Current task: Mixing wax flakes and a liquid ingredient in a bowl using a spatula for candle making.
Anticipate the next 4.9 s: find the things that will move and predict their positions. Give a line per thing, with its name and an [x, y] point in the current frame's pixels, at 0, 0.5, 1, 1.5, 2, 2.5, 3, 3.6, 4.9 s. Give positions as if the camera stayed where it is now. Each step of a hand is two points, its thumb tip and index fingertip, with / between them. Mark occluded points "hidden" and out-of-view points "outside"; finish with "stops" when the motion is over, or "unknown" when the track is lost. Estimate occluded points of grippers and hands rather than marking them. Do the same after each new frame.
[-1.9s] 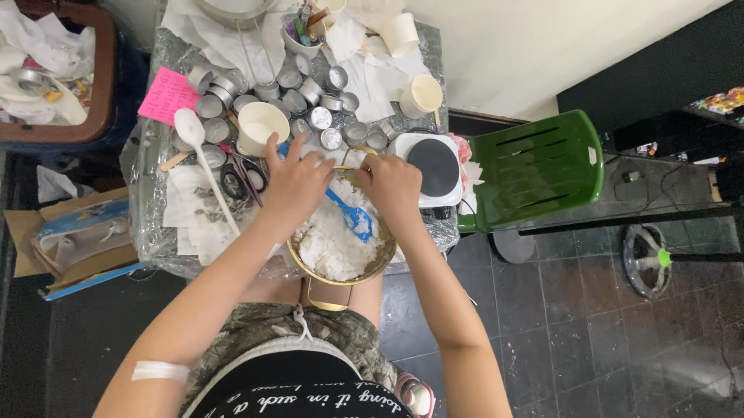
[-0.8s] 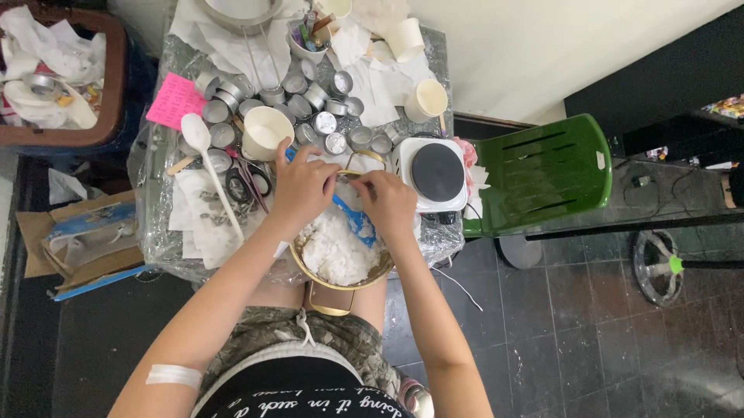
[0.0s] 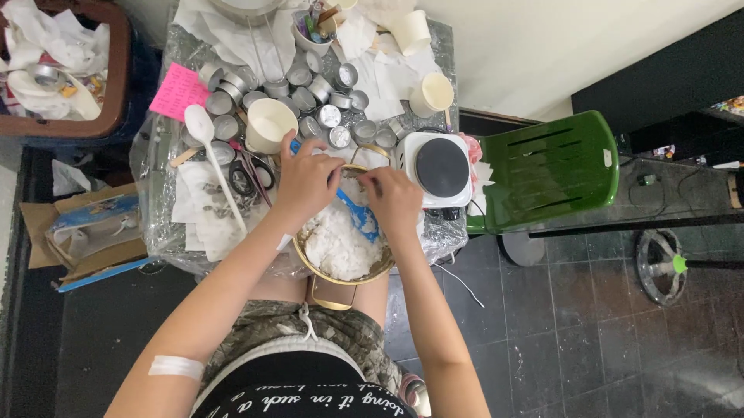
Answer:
left hand: [338, 169]/[342, 167] [332, 166]/[333, 165] [334, 168]/[334, 167] [335, 168]/[335, 168] [334, 167]/[334, 166] [285, 191]/[287, 196] [305, 173]/[313, 153] [315, 157]/[307, 163] [317, 156]/[307, 159]
right hand: [363, 180]/[369, 180] [359, 172]/[367, 174] [354, 177]/[360, 177] [353, 175]/[360, 175] [360, 178]/[365, 177] [369, 187]/[374, 185] [355, 168]/[358, 167] [343, 162]/[346, 161] [343, 165]/[347, 163]

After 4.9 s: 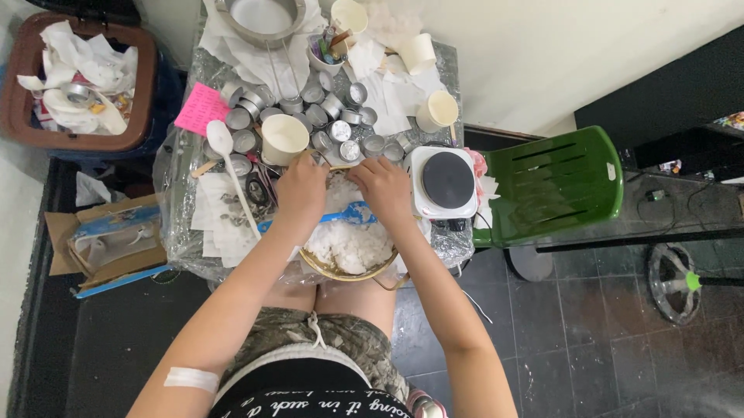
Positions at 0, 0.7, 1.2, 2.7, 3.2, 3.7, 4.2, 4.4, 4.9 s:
left hand: [327, 169]/[317, 172] [320, 173]/[324, 170] [324, 168]/[320, 165] [281, 231]/[275, 223] [276, 234]/[274, 230] [378, 188]/[379, 188] [365, 211]/[371, 206] [368, 228]/[367, 223] [323, 234]/[332, 223]
right hand: [352, 177]/[356, 175] [359, 167]/[363, 164] [355, 180]/[357, 178] [369, 179]/[373, 179] [397, 202]/[399, 199] [391, 221]/[399, 222] [391, 222]/[397, 221] [382, 231]/[386, 228] [396, 231]/[393, 217]

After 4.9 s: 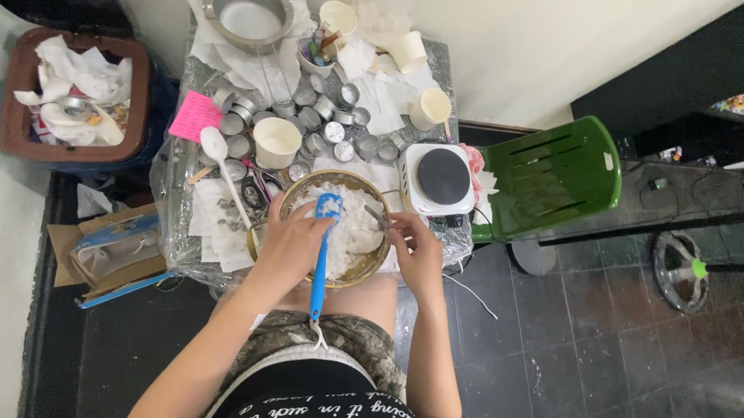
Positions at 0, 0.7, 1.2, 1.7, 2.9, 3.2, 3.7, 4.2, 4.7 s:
blue spatula: [322, 255] [322, 255] [394, 240] [375, 261] [422, 247] [426, 248] [420, 246] [427, 242] [362, 259]
thin metal tool: [377, 216] [234, 186] [221, 202] stops
left hand: [320, 237]/[329, 226] [241, 194]/[245, 187] [226, 209]/[218, 198] [274, 236]/[268, 216] [299, 229]/[305, 214] [363, 240]/[363, 213] [360, 242]/[365, 221] [323, 229]/[323, 218] [306, 228]/[302, 212]
right hand: [392, 232]/[389, 217] [353, 277]/[331, 258] [407, 266]/[398, 261] [396, 288]/[390, 281] [470, 260]/[453, 256] [471, 258]/[454, 254] [465, 253]/[449, 250] [471, 264]/[458, 256] [366, 293]/[364, 285]

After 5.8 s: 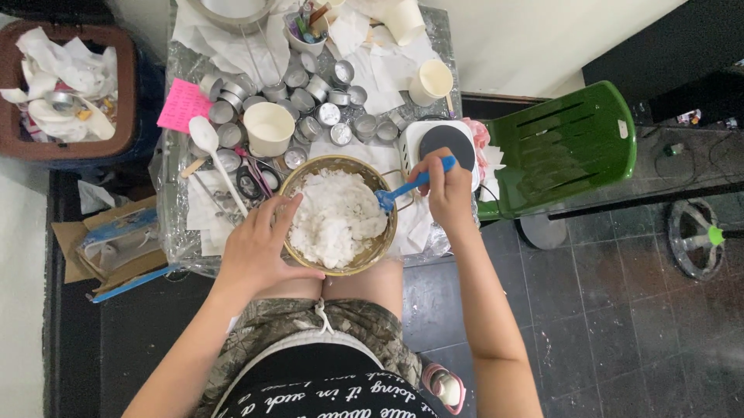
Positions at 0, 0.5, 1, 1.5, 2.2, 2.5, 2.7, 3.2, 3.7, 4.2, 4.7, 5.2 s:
blue spatula: [413, 185] [389, 250] [391, 215] [427, 224] [410, 231] [407, 229] [411, 231] [444, 237] [426, 260] [438, 245] [383, 231] [397, 239]
white paper cup: [269, 128] [269, 128] [269, 128] [269, 128] [269, 128] [269, 128] [269, 128] [292, 152] [352, 212] [313, 208] [302, 214] [296, 206]
left hand: [321, 279]/[297, 195] [324, 278]/[296, 193] [330, 278]/[296, 191] [329, 276]/[295, 190] [311, 195]/[311, 186] [322, 202]/[331, 187] [289, 167]/[286, 133] [318, 175]/[258, 102] [367, 241]/[334, 163] [339, 235]/[293, 170] [325, 232]/[280, 181] [321, 224]/[270, 178]
right hand: [431, 157]/[422, 170] [421, 233]/[410, 241] [419, 214]/[429, 211] [446, 225]/[460, 214] [417, 240]/[428, 238] [423, 238]/[429, 238] [434, 241]/[437, 238] [472, 253]/[474, 249] [442, 287]/[453, 289] [458, 267]/[468, 265] [392, 247]/[390, 243] [417, 234]/[415, 233]

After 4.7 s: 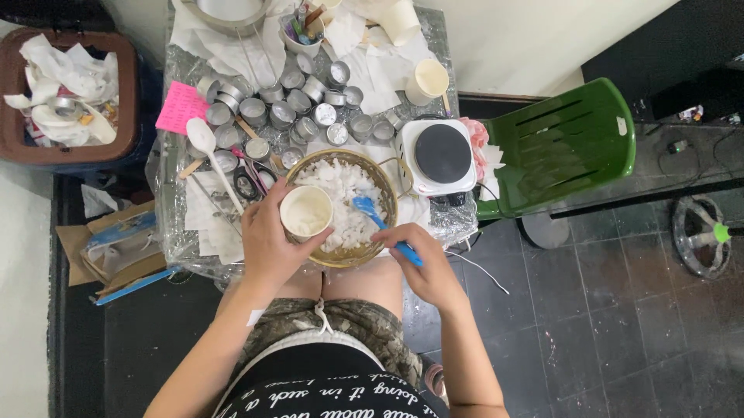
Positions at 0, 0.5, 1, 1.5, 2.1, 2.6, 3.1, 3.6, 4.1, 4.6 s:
blue spatula: [386, 230] [401, 238] [413, 233] [438, 234] [410, 233] [428, 239] [415, 228] [418, 227] [419, 207] [347, 204]
white paper cup: [306, 212] [300, 205] [291, 206] [318, 208] [299, 203] [338, 221] [296, 204] [293, 207] [290, 200] [286, 201]
left hand: [329, 231]/[284, 180] [325, 222]/[275, 177] [320, 225]/[264, 176] [342, 234]/[296, 171] [324, 225]/[274, 170] [354, 245]/[324, 185] [317, 223]/[273, 169] [312, 226]/[269, 176] [305, 212]/[261, 170] [301, 212]/[258, 172]
right hand: [395, 246]/[393, 242] [421, 233]/[419, 233] [454, 243]/[449, 238] [468, 248]/[472, 243] [443, 232]/[437, 227] [461, 263]/[464, 253] [434, 224]/[431, 221] [457, 236]/[451, 231] [442, 204]/[436, 203] [356, 190]/[352, 191]

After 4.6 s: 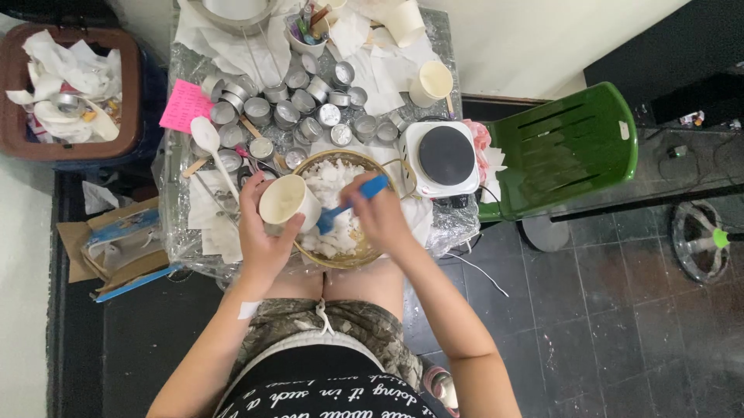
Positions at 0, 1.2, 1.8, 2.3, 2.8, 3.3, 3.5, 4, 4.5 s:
blue spatula: [349, 206] [370, 239] [392, 245] [385, 238] [430, 253] [416, 250] [415, 250] [388, 232] [425, 230]
white paper cup: [288, 202] [281, 204] [286, 205] [288, 206] [323, 218] [329, 219] [328, 216] [297, 199] [311, 212]
left hand: [303, 213]/[260, 174] [278, 207]/[251, 176] [299, 214]/[258, 175] [301, 215]/[260, 177] [340, 243]/[308, 187] [345, 245]/[317, 187] [346, 244]/[314, 182] [320, 216]/[270, 168] [331, 237]/[290, 182]
right hand: [358, 191]/[354, 192] [388, 245]/[389, 241] [411, 253]/[413, 253] [408, 245]/[404, 243] [462, 279]/[461, 265] [443, 276]/[446, 264] [434, 274]/[436, 262] [406, 228]/[401, 226] [460, 237]/[452, 233]

